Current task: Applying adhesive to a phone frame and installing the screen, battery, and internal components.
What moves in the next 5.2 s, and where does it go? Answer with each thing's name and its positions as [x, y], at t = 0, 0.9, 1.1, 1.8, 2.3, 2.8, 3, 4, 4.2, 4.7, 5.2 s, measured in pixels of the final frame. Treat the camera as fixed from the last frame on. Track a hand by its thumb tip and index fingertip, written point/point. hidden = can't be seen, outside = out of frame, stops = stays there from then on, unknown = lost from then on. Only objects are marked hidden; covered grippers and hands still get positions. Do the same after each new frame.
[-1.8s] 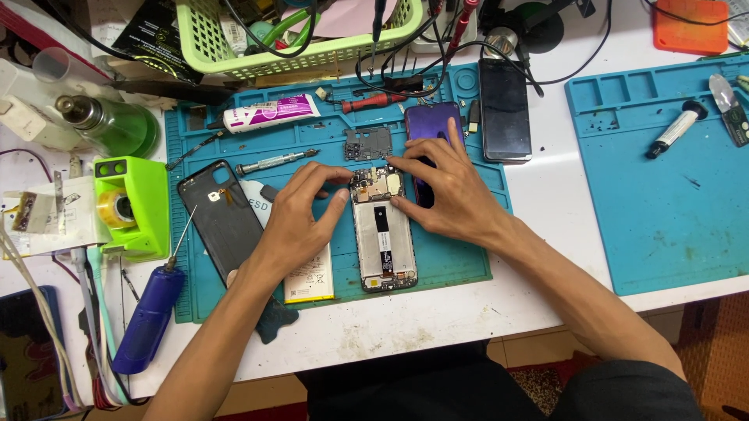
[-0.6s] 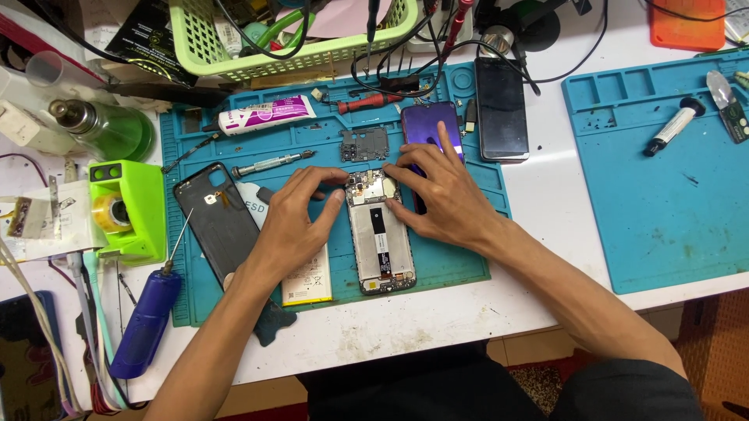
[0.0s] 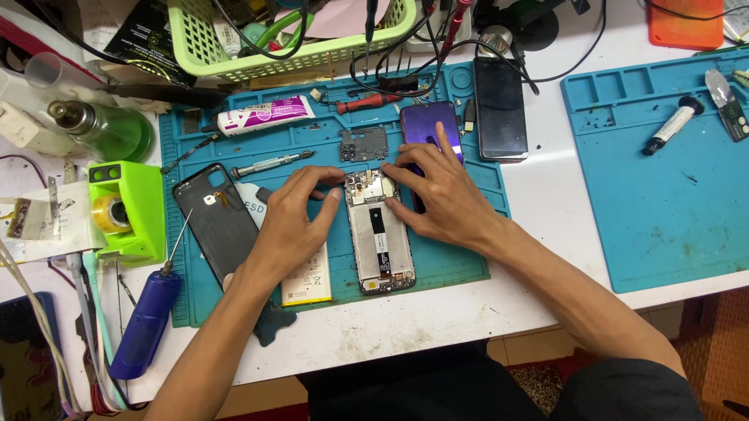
left hand: [335, 191]/[344, 176] [335, 192]/[345, 176] [335, 192]/[345, 176] [336, 192]/[346, 177] [338, 195]/[347, 179] [336, 193]/[349, 188] stops

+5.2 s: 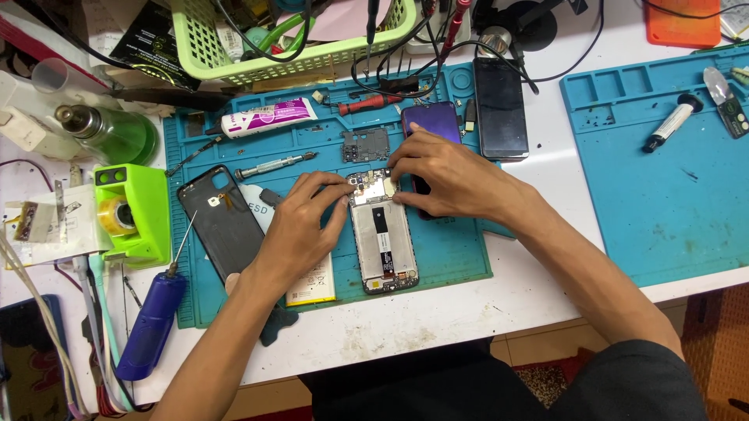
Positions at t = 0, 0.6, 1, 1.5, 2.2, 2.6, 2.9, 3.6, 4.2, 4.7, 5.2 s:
white phone battery with yellow edges: [310, 276] [310, 276] [310, 276] [310, 276] [308, 269] [333, 227] [332, 225] [310, 232] [310, 228] [303, 209] [323, 201]
left hand: [343, 196]/[354, 190] [342, 197]/[356, 191] [344, 206]/[361, 204] [337, 200]/[353, 198] [309, 298]/[306, 229] [330, 207]/[329, 208] [331, 201]/[330, 205] [307, 204]/[311, 208] [304, 204]/[306, 210] [289, 183]/[296, 191] [305, 181]/[312, 185]
right hand: [392, 200]/[391, 182] [396, 192]/[399, 186] [392, 190]/[399, 188] [388, 195]/[396, 191] [390, 203]/[398, 194] [397, 237]/[394, 195] [399, 220]/[391, 189] [318, 255]/[317, 240] [327, 265]/[311, 239] [324, 298]/[309, 295] [335, 294]/[341, 295]

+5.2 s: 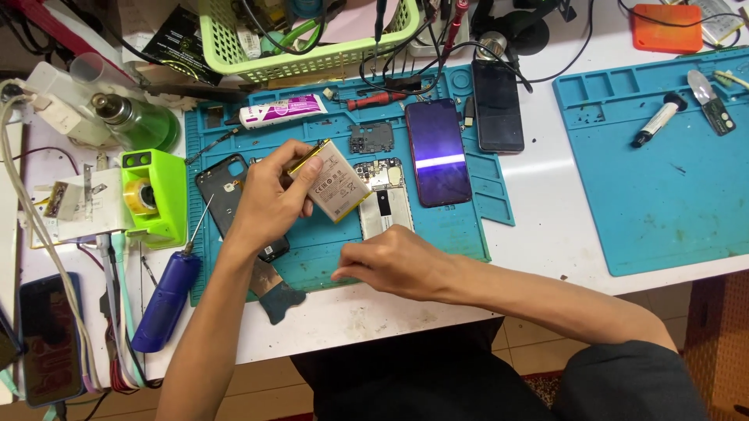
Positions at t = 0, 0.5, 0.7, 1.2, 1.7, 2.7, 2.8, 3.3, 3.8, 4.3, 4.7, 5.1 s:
white phone battery with yellow edges: [331, 181] [339, 186] [355, 194] [381, 215] [388, 223] stops
dark gray motherboard cover with camera cutouts: [371, 138] [371, 138] [371, 138] [371, 138] [371, 138] [371, 138] [371, 138] [374, 140] [381, 168] stops
left hand: [316, 160]/[322, 165] [325, 164]/[333, 166] [338, 174]/[350, 169] [368, 190]/[383, 171] [378, 213]/[388, 187] [276, 192]/[286, 182] [271, 185]/[281, 178] [363, 154]/[364, 118] [365, 160]/[373, 158] [370, 186]/[374, 159] [369, 189]/[371, 162] [367, 186]/[370, 164]
right hand: [341, 267]/[347, 268] [351, 271]/[368, 278] [398, 207]/[402, 216] [396, 226]/[378, 167] [401, 229]/[387, 189] [400, 240]/[394, 205] [400, 241]/[394, 206] [403, 234]/[398, 209] [415, 179]/[409, 157] [399, 183]/[395, 161] [395, 184]/[385, 164] [401, 179]/[395, 170]

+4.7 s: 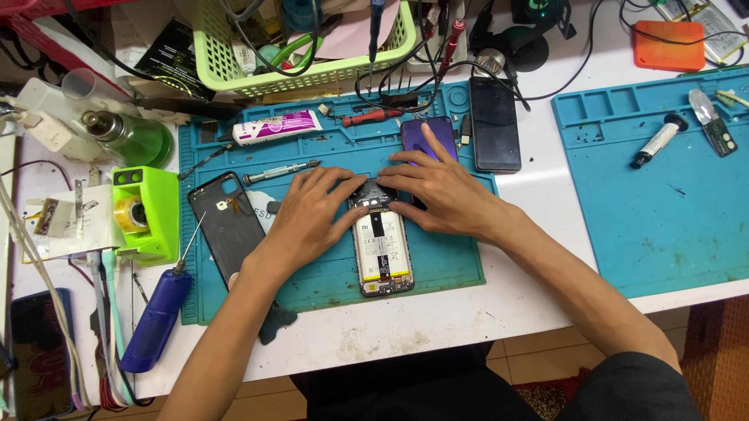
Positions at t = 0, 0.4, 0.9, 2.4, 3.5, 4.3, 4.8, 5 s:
left hand: [362, 209]/[364, 182] [360, 207]/[363, 184] [348, 201]/[361, 187] [355, 203]/[355, 186] [355, 202]/[354, 188] [361, 202]/[361, 185] [363, 200]/[373, 197] [363, 201]/[372, 196]
right hand: [388, 205]/[379, 185] [395, 200]/[389, 190] [392, 200]/[389, 192] [390, 203]/[382, 182] [392, 196]/[391, 180] [402, 202]/[404, 198] [402, 194]/[398, 192] [392, 200]/[384, 187]

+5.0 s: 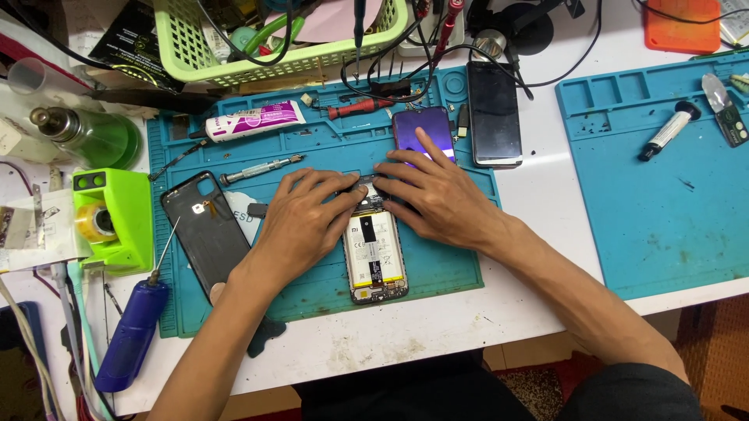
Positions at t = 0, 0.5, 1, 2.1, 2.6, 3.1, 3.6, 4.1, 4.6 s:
left hand: [350, 204]/[360, 198] [343, 202]/[344, 197] [345, 212]/[354, 194] [369, 247]/[369, 218] [371, 244]/[365, 237] [356, 225]/[359, 215] [361, 221]/[360, 205] [357, 220]/[361, 205] [321, 209]/[325, 193]
right hand: [382, 202]/[373, 187] [379, 201]/[375, 193] [376, 201]/[376, 194] [381, 207]/[368, 180] [379, 205]/[370, 190] [380, 219]/[375, 205] [372, 244]/[373, 206] [372, 245]/[372, 207] [366, 262]/[366, 229]

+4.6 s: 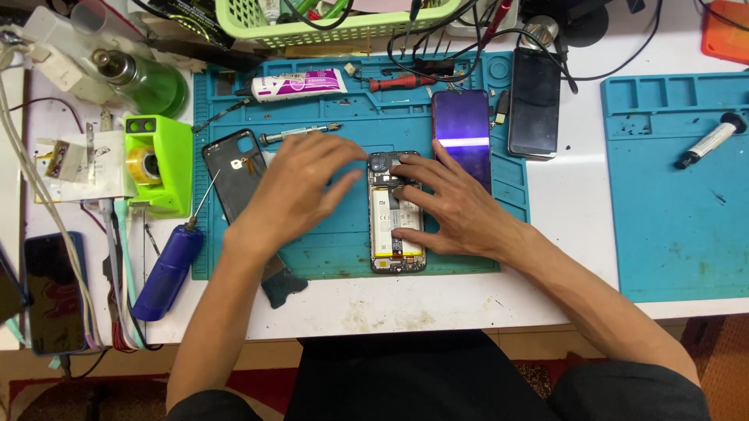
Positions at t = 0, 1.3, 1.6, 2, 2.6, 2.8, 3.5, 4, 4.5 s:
left hand: [357, 178]/[362, 164] [393, 274]/[392, 264] [395, 273]/[393, 266] [395, 271]/[393, 268] [394, 272]/[393, 269] [394, 271]/[395, 267] [370, 275]/[383, 266] [374, 269]/[377, 266] [381, 280]/[381, 263]
right hand: [392, 235]/[396, 203] [402, 237]/[398, 212] [403, 238]/[399, 213] [417, 246]/[415, 236] [420, 259]/[422, 260] [420, 261]/[422, 261] [420, 261]/[422, 262] [419, 259]/[422, 260] [414, 266]/[412, 264]

